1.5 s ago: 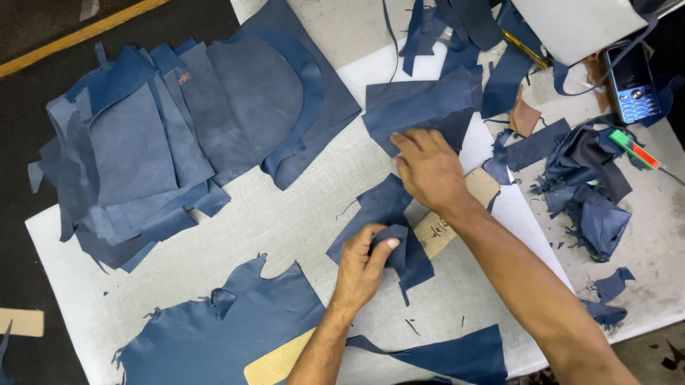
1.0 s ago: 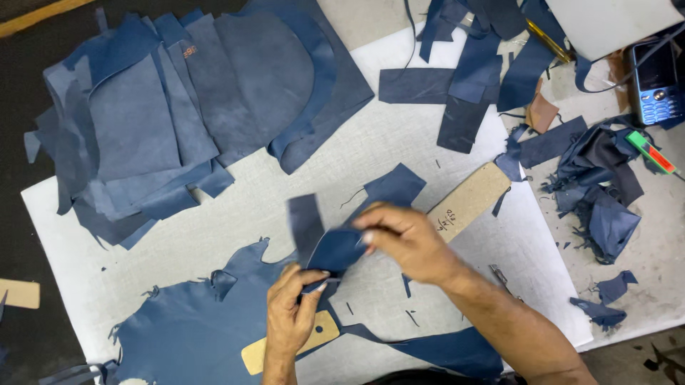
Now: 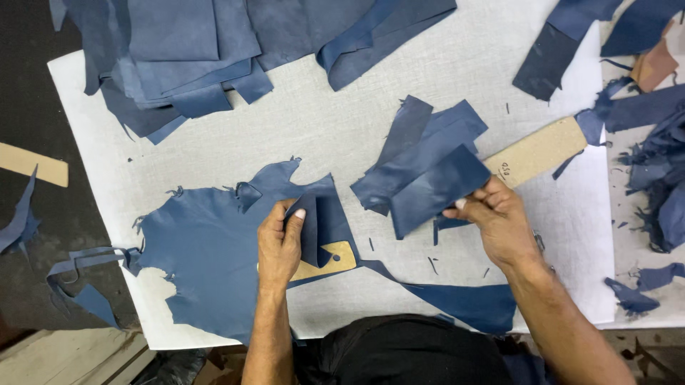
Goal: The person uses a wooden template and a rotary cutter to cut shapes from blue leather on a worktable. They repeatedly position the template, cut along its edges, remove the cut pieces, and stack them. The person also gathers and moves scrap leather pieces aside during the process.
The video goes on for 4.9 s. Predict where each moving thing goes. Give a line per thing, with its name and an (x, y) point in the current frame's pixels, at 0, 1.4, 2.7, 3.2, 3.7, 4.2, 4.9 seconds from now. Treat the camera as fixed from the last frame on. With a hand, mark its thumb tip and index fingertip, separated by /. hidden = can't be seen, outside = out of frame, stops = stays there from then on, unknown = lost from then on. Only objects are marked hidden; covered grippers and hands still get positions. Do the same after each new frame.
bunch of blue leather strips: (306, 225) (445, 232) (437, 200) (412, 206) (401, 222) (384, 261) (396, 258)
left hand: (301, 206)/(303, 204) (432, 234)/(434, 214) (443, 148)/(433, 136) (413, 207)/(399, 208) (384, 208)/(402, 199) (360, 240)/(381, 240) (367, 254)/(395, 248)
right hand: (465, 193)/(462, 179) (487, 234)/(473, 221) (481, 188)/(489, 179) (434, 144)/(441, 129) (414, 126)/(423, 107) (459, 116)/(473, 111) (426, 156)/(429, 151)

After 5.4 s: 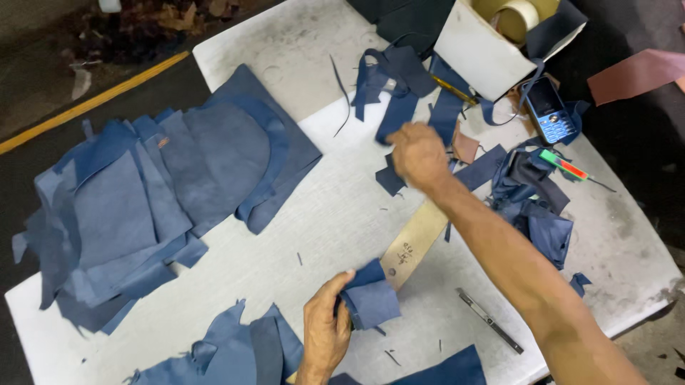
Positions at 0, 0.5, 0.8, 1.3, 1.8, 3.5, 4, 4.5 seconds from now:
bunch of blue leather strips: (370, 297) (369, 268) (379, 275) (355, 292) (360, 368) (287, 290) (280, 267) (280, 267)
long triangular blue leather offcut: (449, 370) (449, 370) (449, 370) (449, 370) (449, 370) (449, 370) (449, 370) (457, 345)
crumpled blue leather scrap: (548, 233) (548, 233) (548, 233) (548, 233) (575, 229) (534, 257) stops
left hand: (342, 299)/(345, 271) (346, 274)/(367, 256) (355, 286)/(372, 263) (349, 317)/(351, 285) outside/(367, 374) (249, 352)/(196, 342) outside outside
right hand: (394, 158)/(386, 151) (415, 174)/(405, 172) (413, 103)/(408, 90) (386, 306)/(374, 295) (604, 238)/(609, 231) (264, 305)/(264, 286) (489, 349)/(501, 335) (492, 347)/(507, 343)

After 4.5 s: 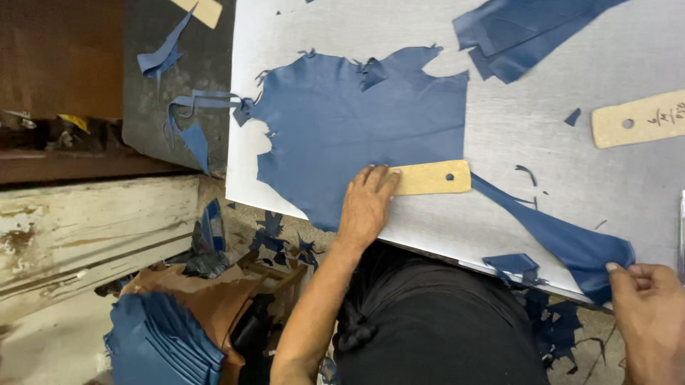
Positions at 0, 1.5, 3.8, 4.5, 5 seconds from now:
yellow wooden template: (426, 179) (488, 218) hidden hidden hidden
left hand: (391, 192)/(397, 170) (393, 80)/(383, 28) outside (349, 373)/(356, 366) (358, 372)/(365, 363)
right hand: (617, 273)/(634, 283) (506, 256)/(535, 242) unknown

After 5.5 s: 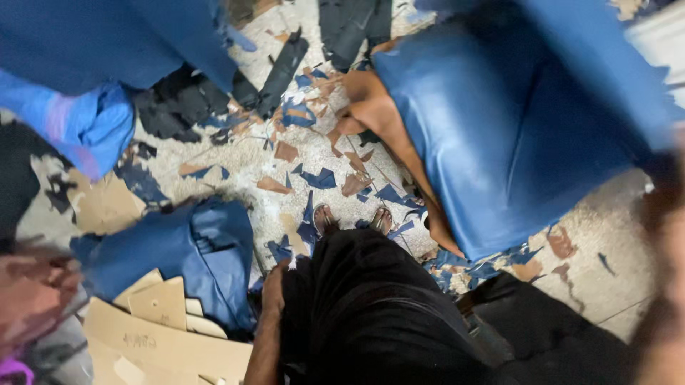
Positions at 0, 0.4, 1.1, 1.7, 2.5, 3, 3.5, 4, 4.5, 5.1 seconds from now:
stack of blue leather hides: (524, 123) (508, 141) (564, 119) (507, 137) (511, 85) (535, 70) (533, 80) (520, 144) (550, 146) (550, 146)
brown leather hide: (385, 128) (385, 128) (385, 128) (385, 128) (425, 161) (512, 207) outside stops
left hand: (288, 271)/(293, 262) (432, 216)/(429, 202) (488, 155)/(545, 106) (438, 201)/(464, 160) (476, 117)/(486, 113) (481, 103)/(495, 104) (413, 147)/(480, 136) (436, 192)/(455, 185) (371, 185)/(372, 181) (356, 273)/(363, 271)
right hand: (608, 196)/(622, 187) (463, 235)/(475, 207) (602, 213)/(608, 194) (490, 251)/(501, 221) (437, 238)/(431, 229) (538, 182)/(528, 194) (323, 275)/(324, 274) (222, 195)/(224, 193) (211, 229)/(214, 225) (226, 358)/(226, 350)

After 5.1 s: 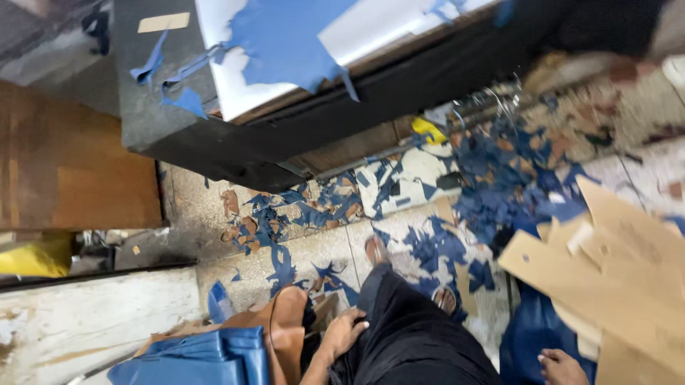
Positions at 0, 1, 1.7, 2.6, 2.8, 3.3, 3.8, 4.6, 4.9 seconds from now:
large ragged blue leather piece: (287, 34) (298, 20) (286, 4) stops
metal cutting knife: hidden outside outside outside outside (319, 3) outside (363, 7) (316, 27)
left hand: (365, 324)/(362, 314) (311, 94)/(313, 98) (320, 26)/(311, 15) (367, 22)/(345, 10) (376, 14)/(351, 8) (375, 14)/(354, 11) (371, 3)/outside outside/(360, 0) (352, 2)/(362, 4)
right hand: (515, 330)/(517, 326) outside outside outside outside outside outside (359, 11)/(360, 4) (315, 27)/(314, 21)

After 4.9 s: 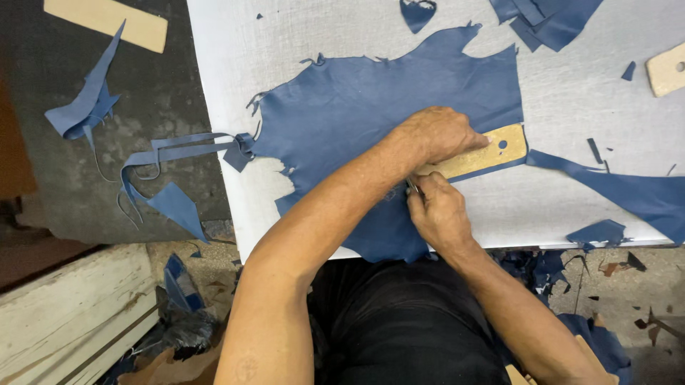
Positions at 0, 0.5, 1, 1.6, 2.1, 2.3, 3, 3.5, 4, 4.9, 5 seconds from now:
yellow wooden template: (471, 154) (488, 151) (454, 100) (506, 106) (506, 106) (506, 106) (506, 106) (506, 106) (506, 106) (497, 85) (464, 135)
large ragged blue leather piece: (364, 118) (364, 118) (364, 118) (417, 150) (404, 165) (404, 161) (372, 140) stops
metal cutting knife: (414, 186) (491, 190) (507, 150) (561, 139) (518, 234) (526, 205) (485, 148) (435, 173) (429, 169) (510, 124) (472, 167)
rectangular blue leather strip: hidden hidden (455, 156) (482, 163) (467, 232) (468, 215) (440, 191) stops
left hand: (474, 146)/(483, 144) (459, 158)/(473, 136) (458, 165)/(440, 121) (395, 148)/(361, 123) (342, 129)/(332, 142) (331, 124)/(321, 137) (408, 192)/(397, 164) (410, 198)/(391, 149) (412, 209)/(391, 148) (385, 202)/(378, 184) (386, 193)/(382, 178)
right hand: (413, 189)/(414, 176) (489, 200)/(496, 185) (501, 166)/(514, 160) (544, 156)/(566, 136) (525, 229)/(514, 223) (525, 221)/(526, 213) (478, 169)/(483, 148) (456, 177)/(437, 164) (458, 181)/(430, 165) (508, 129)/(503, 102) (486, 156)/(474, 128)

